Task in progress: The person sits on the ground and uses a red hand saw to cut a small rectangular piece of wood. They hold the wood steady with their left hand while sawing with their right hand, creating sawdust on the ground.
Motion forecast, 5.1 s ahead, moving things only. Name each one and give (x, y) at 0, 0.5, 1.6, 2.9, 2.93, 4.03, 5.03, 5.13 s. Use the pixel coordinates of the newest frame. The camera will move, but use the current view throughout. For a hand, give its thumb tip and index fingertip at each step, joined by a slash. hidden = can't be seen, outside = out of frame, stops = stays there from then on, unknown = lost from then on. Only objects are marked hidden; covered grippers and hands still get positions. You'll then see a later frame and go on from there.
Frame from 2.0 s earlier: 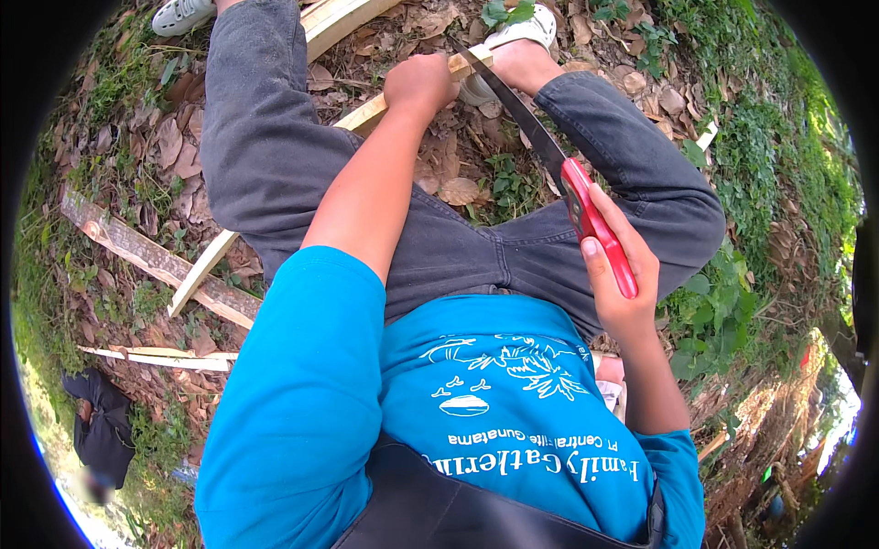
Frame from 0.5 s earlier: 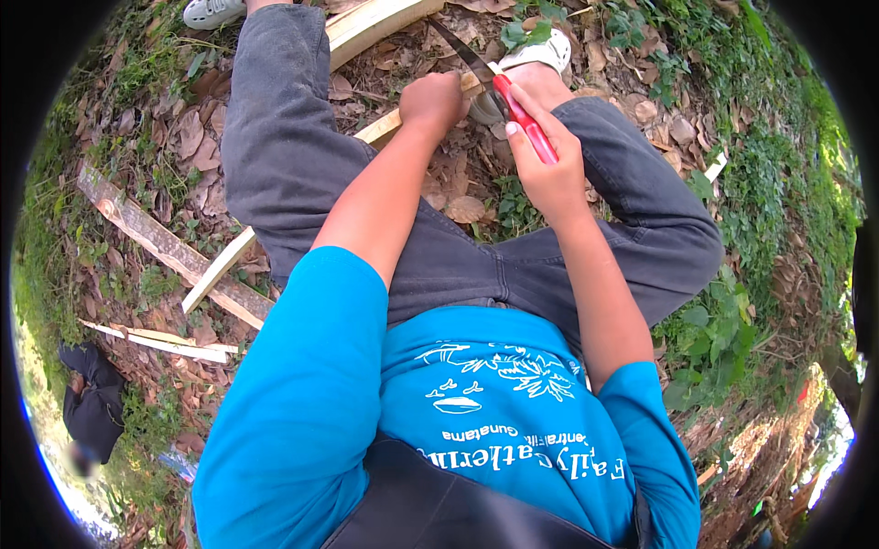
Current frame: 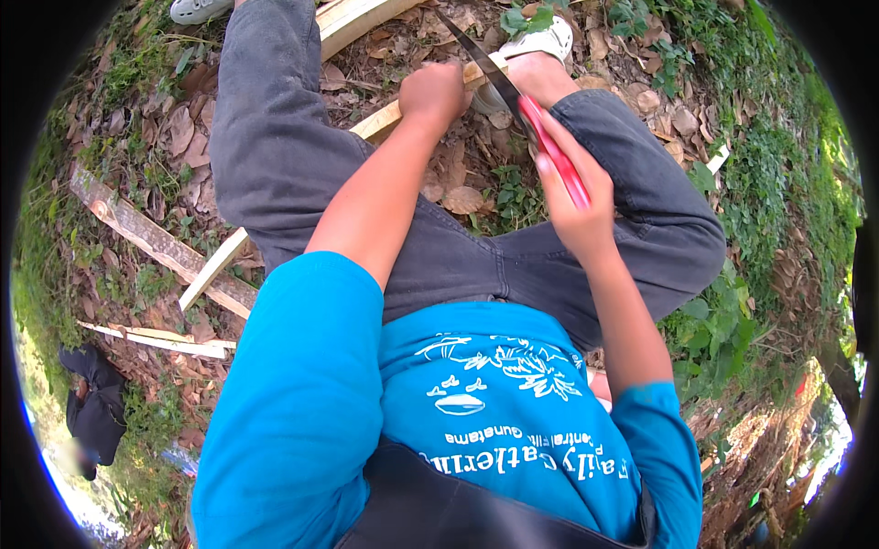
red-handled hand saw: (519, 104) (565, 175) (498, 84) (532, 98) (530, 98) (493, 82) (558, 121) (548, 116)
small pale wood strip: (427, 95) (424, 97) (430, 100) (436, 92) (434, 92) (431, 97) (418, 90) (388, 76)
left hand: (463, 97)/(453, 85) (456, 91)/(447, 80) (464, 98)/(449, 84) (456, 107)/(441, 92) (455, 107)/(441, 93) (456, 106)/(439, 97) (428, 87)/(427, 75) (409, 70)/(408, 59)
right hand: (542, 159)/(543, 121) (592, 248)/(596, 198) (519, 137)/(519, 96) (552, 153)/(556, 110) (550, 152)/(553, 110) (519, 139)/(514, 98) (583, 180)/(586, 138) (574, 178)/(576, 135)

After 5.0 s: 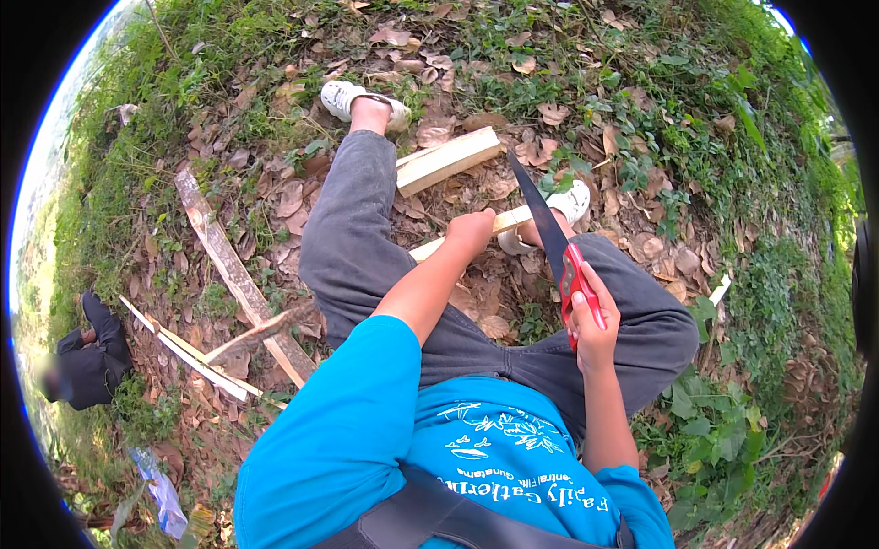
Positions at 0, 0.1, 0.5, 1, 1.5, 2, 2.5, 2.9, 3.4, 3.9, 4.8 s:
red-handled hand saw: (560, 253) (554, 249) (545, 239) (542, 241) (538, 239) (520, 216) (462, 146) (476, 165) (454, 138) (497, 187) (449, 128)
small pale wood strip: (474, 232) (454, 216) (431, 185) (427, 158) (426, 163) (426, 161) (430, 160) (432, 161) stops
left hand: (481, 231)/(482, 222) (470, 215)/(471, 206) (446, 179)/(445, 168) (437, 175)/(431, 140) (442, 179)/(429, 144) (433, 140)/(428, 153) (431, 141)/(429, 152) (431, 142)/(431, 155) (436, 144)/(436, 159) (432, 145)/(430, 160) (446, 148)/(441, 164)
right hand: (575, 294)/(580, 265) (569, 293)/(573, 263) (562, 289)/(566, 260) (560, 298)/(562, 268) (559, 298)/(558, 269) (547, 265)/(546, 239) (481, 178)/(476, 160) (500, 202)/(495, 182) (468, 163)/(463, 147) (519, 223)/(513, 205) (461, 157)/(457, 144)

